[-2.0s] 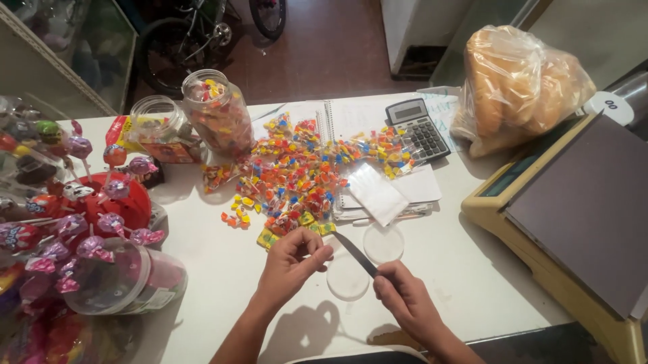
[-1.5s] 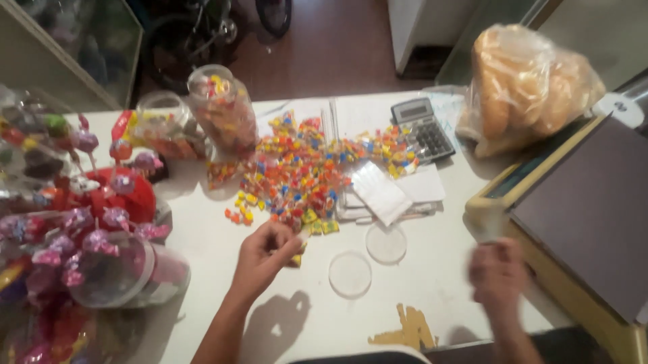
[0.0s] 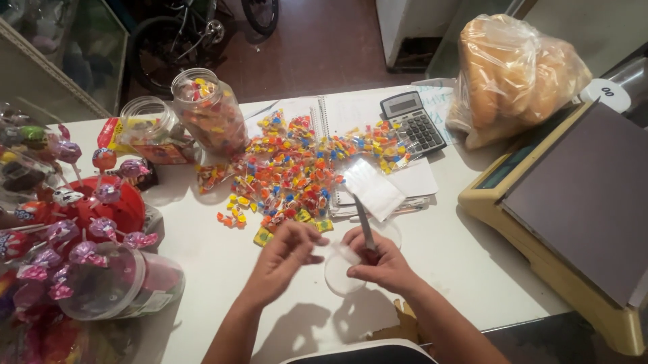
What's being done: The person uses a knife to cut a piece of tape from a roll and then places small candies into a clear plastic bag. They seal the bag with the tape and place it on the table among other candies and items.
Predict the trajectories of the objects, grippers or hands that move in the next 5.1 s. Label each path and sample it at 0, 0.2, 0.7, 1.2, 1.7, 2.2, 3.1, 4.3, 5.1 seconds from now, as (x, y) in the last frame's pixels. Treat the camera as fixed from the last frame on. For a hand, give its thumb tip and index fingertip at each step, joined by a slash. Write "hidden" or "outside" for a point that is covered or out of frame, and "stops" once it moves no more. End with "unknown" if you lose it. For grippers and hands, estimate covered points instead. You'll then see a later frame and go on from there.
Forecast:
red-handled knife: (368, 235) (369, 232) (366, 237) (361, 252) (367, 258) (383, 237) (370, 244) (377, 236) (343, 271)
roll of clear tape: (347, 254) (350, 249) (352, 253) (346, 269) (352, 274) (363, 250) (363, 257) (335, 223) (345, 231)
left hand: (309, 247)/(309, 249) (305, 246)/(303, 249) (307, 245)/(303, 247) (303, 233)/(301, 234) (318, 248)/(314, 245) (307, 256)/(310, 241) (346, 281)/(346, 266) (333, 263)/(338, 242) (343, 271)/(347, 244)
right hand: (349, 270)/(352, 257) (352, 270)/(358, 256) (353, 274)/(362, 261) (347, 283)/(346, 260) (361, 291)/(361, 279) (368, 258)/(365, 247) (369, 257)/(358, 247) (388, 239)/(377, 238) (360, 269)/(352, 270)

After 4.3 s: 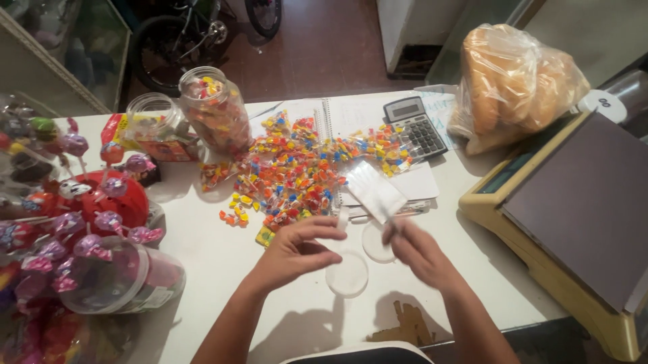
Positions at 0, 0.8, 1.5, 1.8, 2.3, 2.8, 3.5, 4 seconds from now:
red-handled knife: (391, 231) (358, 264) (357, 264) (413, 251) (385, 248) stops
roll of clear tape: (342, 221) (352, 229) (357, 232) (330, 223) (335, 226) (365, 254) (406, 240) (432, 231)
piece of clear tape: hidden hidden hidden (331, 277) hidden hidden (319, 223) (329, 225)
left hand: (337, 261)/(343, 241) (348, 269)/(352, 244) (351, 278)/(357, 250) (335, 270)/(339, 241) (334, 275)/(340, 243) (348, 295)/(366, 271) (314, 251)/(303, 205) (319, 257)/(307, 209)
right hand: (392, 239)/(381, 238) (363, 269)/(355, 270) (364, 270)/(356, 269) (409, 261)/(395, 259) (387, 260)/(377, 245) (369, 260)/(362, 230) (406, 237)/(409, 217) (337, 236)/(335, 235)

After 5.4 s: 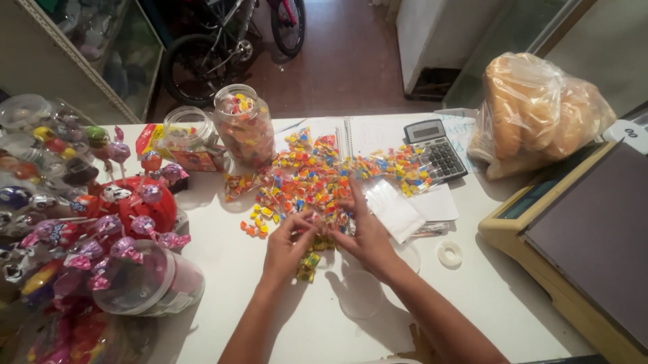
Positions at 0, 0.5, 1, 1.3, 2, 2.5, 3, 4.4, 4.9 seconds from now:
small clear bag of candies: (322, 230) (324, 230) (321, 237) (321, 239) (354, 235) (365, 221) (364, 225) (367, 246) (357, 235)
piece of clear tape: hidden hidden hidden hidden hidden (390, 175) (386, 177) (385, 181) (378, 214)
left hand: (321, 229)/(317, 230) (318, 238)/(316, 217) (318, 237)/(317, 234) (325, 238)/(321, 233) (354, 222)/(335, 198) (366, 219)/(365, 204) (362, 218)/(352, 206) (364, 225)/(369, 207) (356, 220)/(359, 215)
right hand: (327, 233)/(352, 175) (331, 229)/(344, 181) (325, 236)/(331, 189) (328, 233)/(335, 188) (360, 219)/(385, 164) (374, 207)/(406, 164) (369, 212)/(405, 162) (370, 215)/(400, 167) (389, 230)/(398, 234)

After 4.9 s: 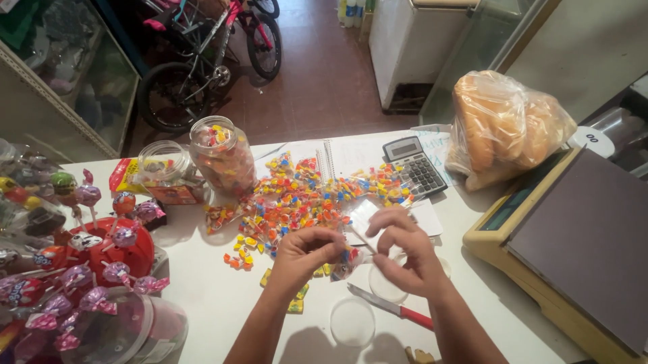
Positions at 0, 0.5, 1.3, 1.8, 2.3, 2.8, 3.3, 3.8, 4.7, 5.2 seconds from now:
small clear bag of candies: (343, 262) (347, 279) (353, 280) (353, 286) (362, 291) (358, 279) (348, 245) (358, 248) (346, 243) (348, 246)
piece of clear tape: (362, 240) (356, 253) (358, 251) hidden hidden hidden hidden hidden hidden hidden
left hand: (342, 247)/(344, 241) (349, 258)/(352, 254) (350, 259)/(358, 255) (350, 272)/(358, 270) (356, 283)/(358, 289) (355, 279)/(361, 284) (334, 247)/(337, 247) (338, 246)/(339, 229) (332, 248)/(332, 242) (338, 253)/(341, 249)
right hand: (375, 256)/(384, 260) (355, 266)/(370, 267) (357, 264)/(374, 262) (361, 268)/(368, 266) (366, 277)/(366, 276) (360, 267)/(360, 258) (350, 255)/(363, 233) (349, 252)/(350, 242) (340, 252)/(341, 256) (349, 259)/(351, 255)

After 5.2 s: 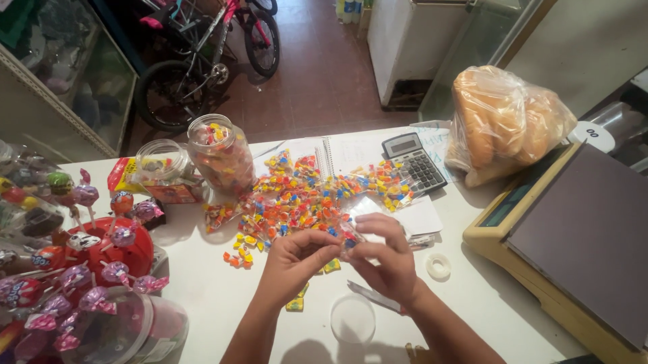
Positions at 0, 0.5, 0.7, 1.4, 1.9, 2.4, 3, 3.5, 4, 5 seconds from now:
small clear bag of candies: (348, 244) (348, 272) (352, 272) (341, 252) (342, 246) (332, 242) (333, 254) stops
left hand: (338, 251)/(341, 246) (335, 254)/(339, 254) (337, 255)/(341, 250) (332, 243)/(333, 238) (333, 248)/(336, 245) (334, 246)/(338, 244) (353, 263)/(342, 232) (331, 257)/(346, 241) (359, 269)/(352, 237) (343, 265)/(344, 234)
right hand: (349, 256)/(351, 253) (351, 248)/(350, 248) (350, 246)/(349, 243) (340, 248)/(340, 236) (343, 244)/(337, 231) (341, 249)/(333, 237) (358, 235)/(354, 232) (354, 248)/(347, 242) (366, 243)/(358, 241) (360, 246)/(357, 228)

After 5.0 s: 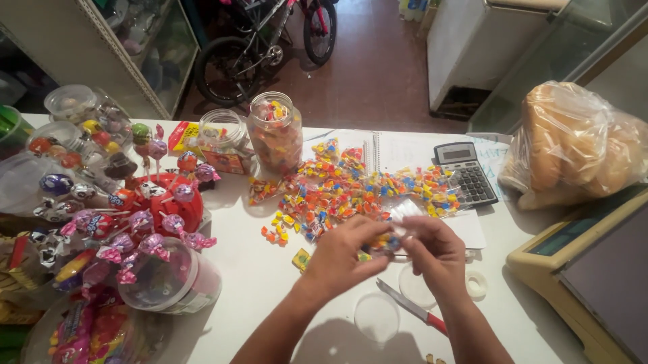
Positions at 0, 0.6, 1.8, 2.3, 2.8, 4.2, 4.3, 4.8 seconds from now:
roll of clear tape: (475, 285) (475, 285) (475, 285) (475, 285) (475, 285) (441, 237) (426, 226) (414, 220)
small clear bag of candies: (383, 243) (265, 189) hidden (234, 233) stops
left hand: (387, 256)/(392, 226) (266, 204)/(256, 188) (258, 219)/(246, 206) (366, 227)/(367, 214) (366, 232)/(362, 217) (413, 249)/(414, 213) (417, 255)/(421, 212) (411, 238)/(415, 201)
right hand: (407, 240)/(407, 222) (456, 223)/(459, 204) (478, 209)/(485, 194) (612, 314)/(571, 350) (456, 331)/(452, 344) (445, 256)/(443, 249) (432, 248)/(431, 241) (425, 238)/(417, 229)

